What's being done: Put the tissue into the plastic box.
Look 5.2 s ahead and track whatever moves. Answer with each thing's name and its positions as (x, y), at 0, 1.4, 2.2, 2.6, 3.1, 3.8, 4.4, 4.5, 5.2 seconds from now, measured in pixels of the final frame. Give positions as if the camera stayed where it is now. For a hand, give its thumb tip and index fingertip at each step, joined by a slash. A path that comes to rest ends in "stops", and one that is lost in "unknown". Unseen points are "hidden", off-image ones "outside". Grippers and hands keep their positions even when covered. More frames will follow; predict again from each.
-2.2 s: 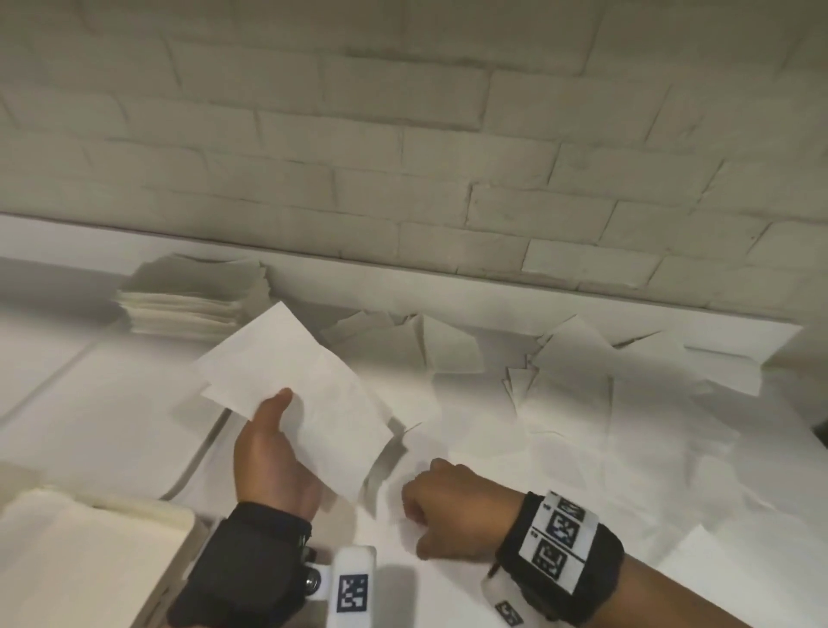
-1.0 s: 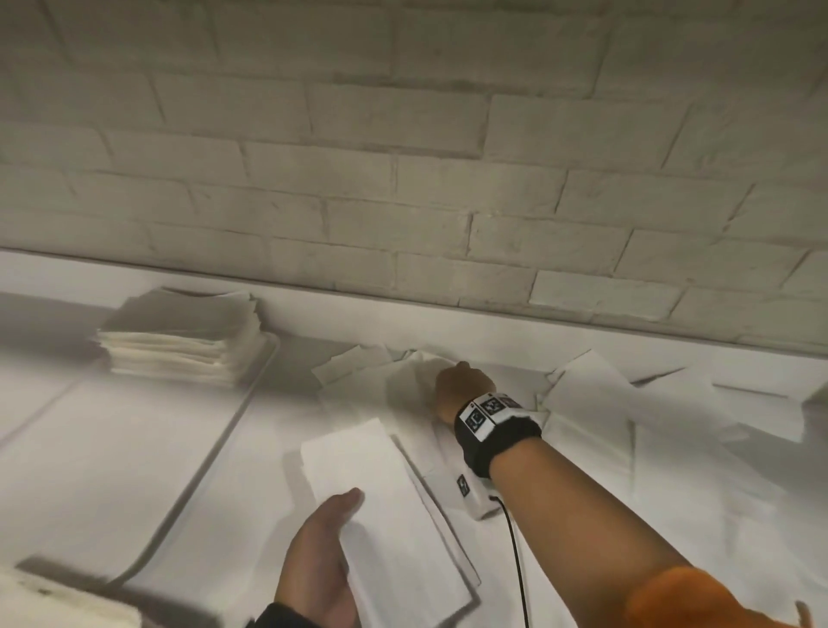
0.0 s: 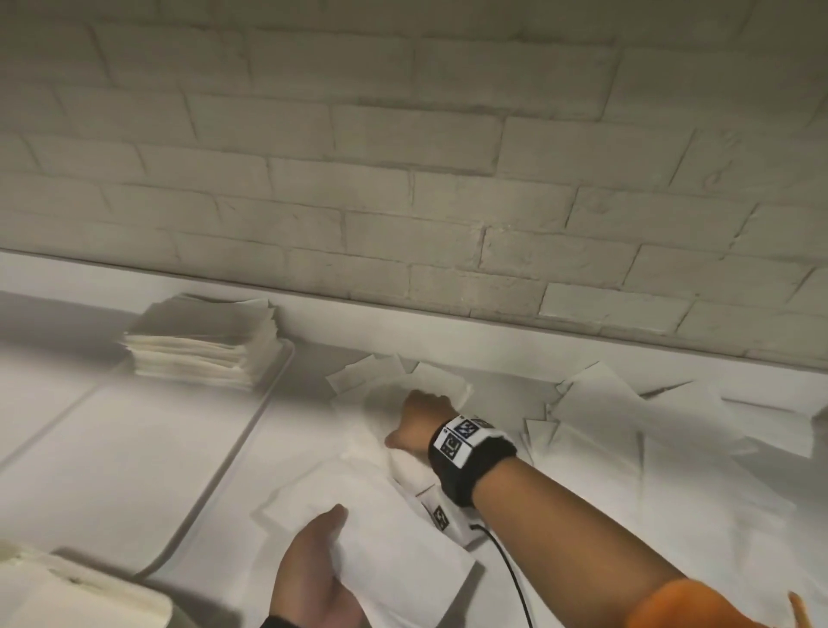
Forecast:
bunch of white tissues: (382, 544) (459, 503) (533, 583) outside outside outside outside outside hidden
left hand: (353, 509)/(376, 485) (434, 451)/(431, 432) (436, 532)/(424, 486) (396, 516)/(402, 475) outside outside outside outside (22, 609)/(52, 605)
right hand: (393, 436)/(410, 409) (483, 529)/(479, 493) (586, 551)/(592, 526) (586, 562)/(615, 483) outside/(101, 540) outside/(270, 620) outside outside outside

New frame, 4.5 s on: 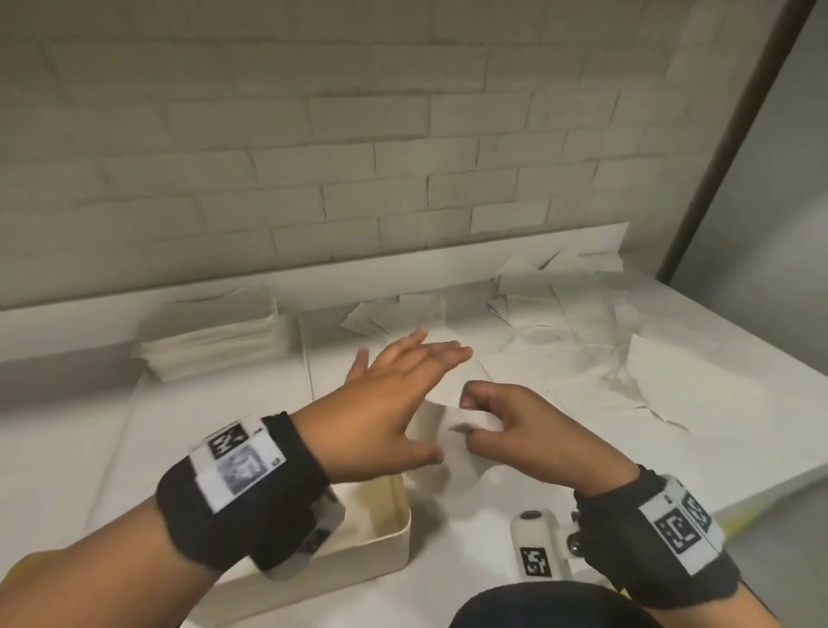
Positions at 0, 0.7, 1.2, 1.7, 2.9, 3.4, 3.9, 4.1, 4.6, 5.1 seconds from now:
white tissue sheet: (455, 443) (283, 516) (348, 509) hidden hidden hidden hidden hidden hidden hidden
bunch of white tissues: hidden hidden hidden (595, 440) (601, 386) (651, 348) hidden hidden hidden hidden
left hand: (451, 449)/(474, 358) (280, 481)/(289, 480) (338, 478)/(344, 487) (537, 422)/(531, 401) (590, 368)/(611, 365) (622, 316)/(623, 314) unknown
right hand: (465, 435)/(474, 432) (527, 459)/(529, 443) (630, 500)/(630, 458) (639, 449)/(648, 455) (692, 381)/(691, 348) (652, 335)/(647, 318) unknown

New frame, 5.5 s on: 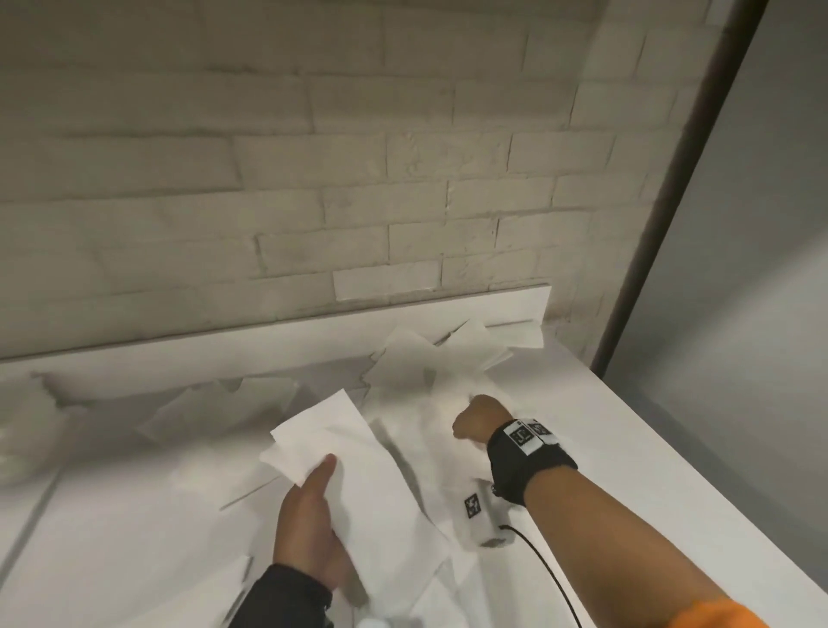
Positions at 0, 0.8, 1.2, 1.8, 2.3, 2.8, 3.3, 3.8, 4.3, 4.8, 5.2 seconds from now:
bunch of white tissues: (360, 499) (367, 510) (339, 503) (363, 508) (366, 517) (367, 436) (367, 459) (251, 514) outside outside outside
left hand: (338, 458)/(354, 452) (323, 489)/(350, 480) (289, 478)/(294, 454) (296, 476)/(307, 485) (316, 463)/(360, 456) (383, 482)/(376, 462) (368, 480)/(363, 466) (143, 491)/(47, 425) outside outside outside
right hand: (462, 429)/(472, 415) (392, 414)/(375, 367) (407, 486)/(390, 436) (454, 480)/(424, 456) (393, 483)/(365, 416) (395, 472)/(385, 432) (385, 494)/(383, 445) (321, 522)/(328, 485) outside outside outside

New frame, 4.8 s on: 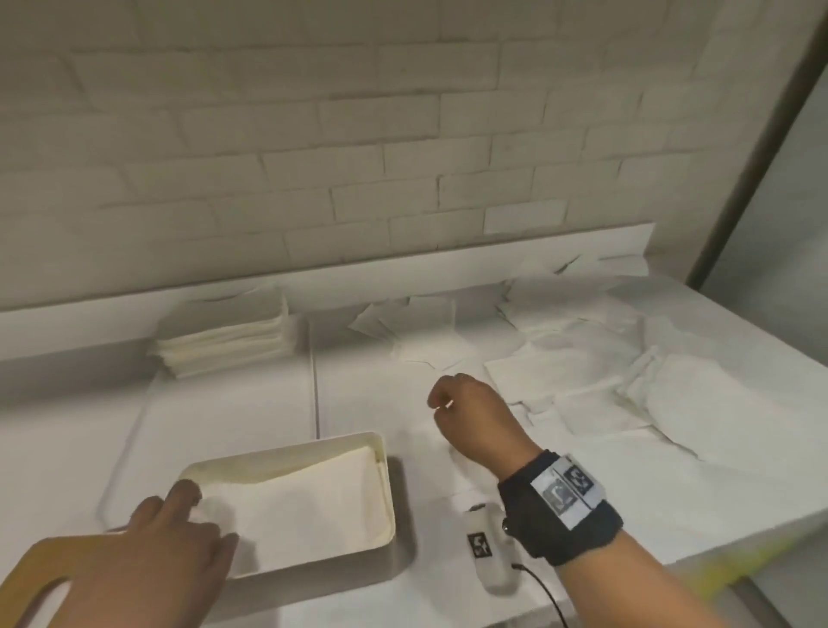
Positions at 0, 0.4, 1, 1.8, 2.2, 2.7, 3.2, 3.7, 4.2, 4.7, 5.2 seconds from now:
white tissue sheet: (440, 460) (448, 433) (466, 385) (298, 514) (306, 523) (306, 523) hidden hidden hidden hidden hidden
white tissue sheet: hidden hidden hidden (460, 447) (460, 439) (392, 386) (273, 505) (290, 523) (290, 523) hidden hidden
white tissue sheet: hidden hidden hidden hidden hidden hidden (438, 440) (448, 426) (372, 386) (315, 488) (354, 494)
left hand: (222, 582)/(198, 586) (388, 483)/(374, 475) (466, 394)/(467, 357) (310, 488)/(308, 491) (309, 483)/(298, 460) (398, 348)/(404, 333) (305, 440)/(291, 449) (297, 468)/(307, 469) (361, 357)/(360, 346) (272, 451)/(287, 451) (313, 514)/(333, 492)
right hand: (441, 409)/(426, 402) (499, 429)/(502, 428) (496, 341)/(486, 296) (490, 446)/(488, 425) (485, 438)/(487, 423) (445, 339)/(429, 302) (457, 380)/(459, 385) (465, 440)/(456, 399) (364, 355)/(376, 358) (431, 355)/(440, 345) (443, 345)/(445, 344)

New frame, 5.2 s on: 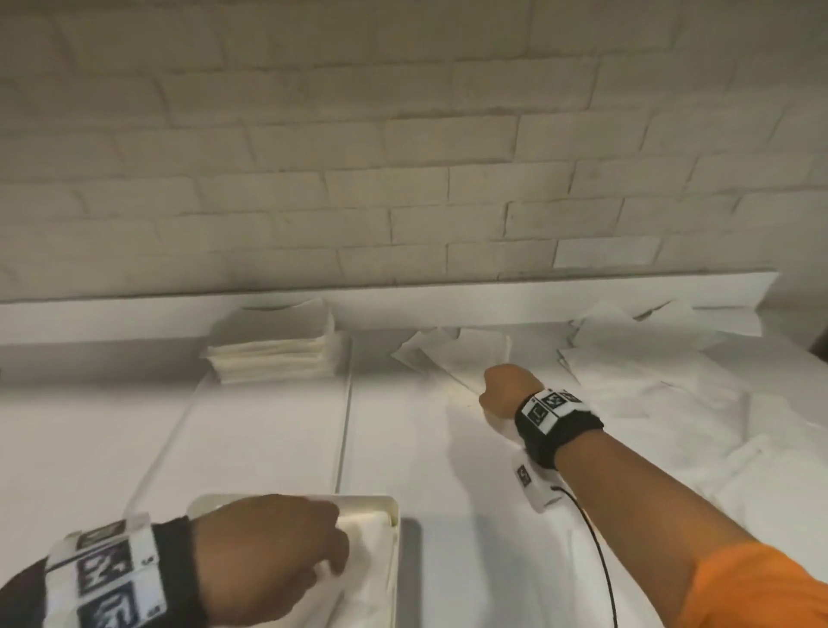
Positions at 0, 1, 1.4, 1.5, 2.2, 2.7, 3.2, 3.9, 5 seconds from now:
white tissue sheet: (476, 378) hidden hidden hidden (324, 551) hidden hidden hidden hidden
few white tissue sheets: (433, 352) (433, 352) hidden hidden hidden (274, 572) (286, 612) (286, 612) hidden
white tissue sheet: hidden hidden hidden hidden hidden hidden (455, 499) (470, 487) (269, 596)

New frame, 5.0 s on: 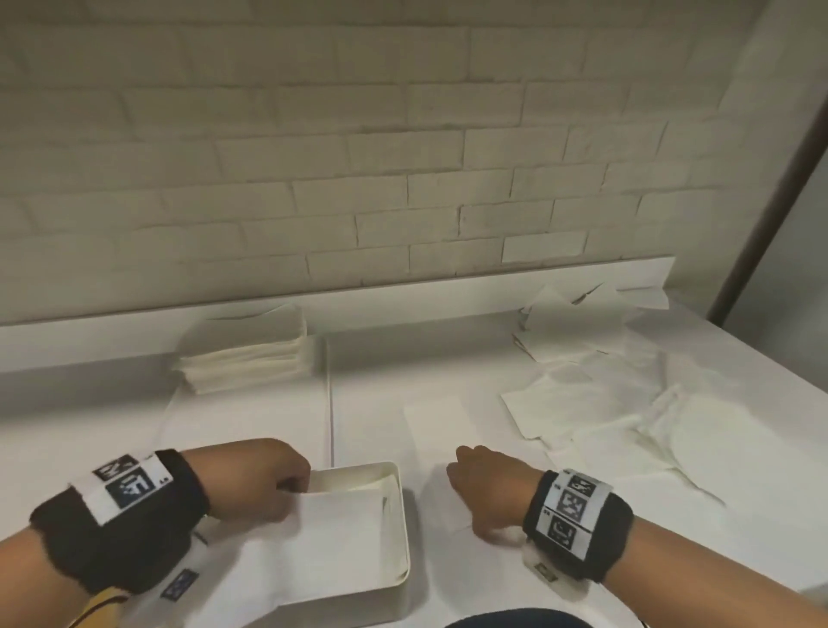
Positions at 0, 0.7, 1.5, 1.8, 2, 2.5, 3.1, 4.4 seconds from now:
white tissue sheet: (446, 447) (446, 447) (438, 441) (335, 481) (289, 548) (288, 541) (292, 560) hidden
left hand: (286, 503)/(285, 504) (293, 508)/(306, 478) (381, 455)/(396, 343) (324, 445)/(332, 442) (278, 490)/(272, 491) (261, 486)/(258, 479) (256, 514)/(247, 526) unknown
right hand: (498, 524)/(472, 496) (461, 528)/(478, 511) (441, 401)/(444, 402) (401, 418)/(400, 387) (367, 503)/(355, 465) (378, 505)/(368, 486) (383, 513)/(381, 529) unknown

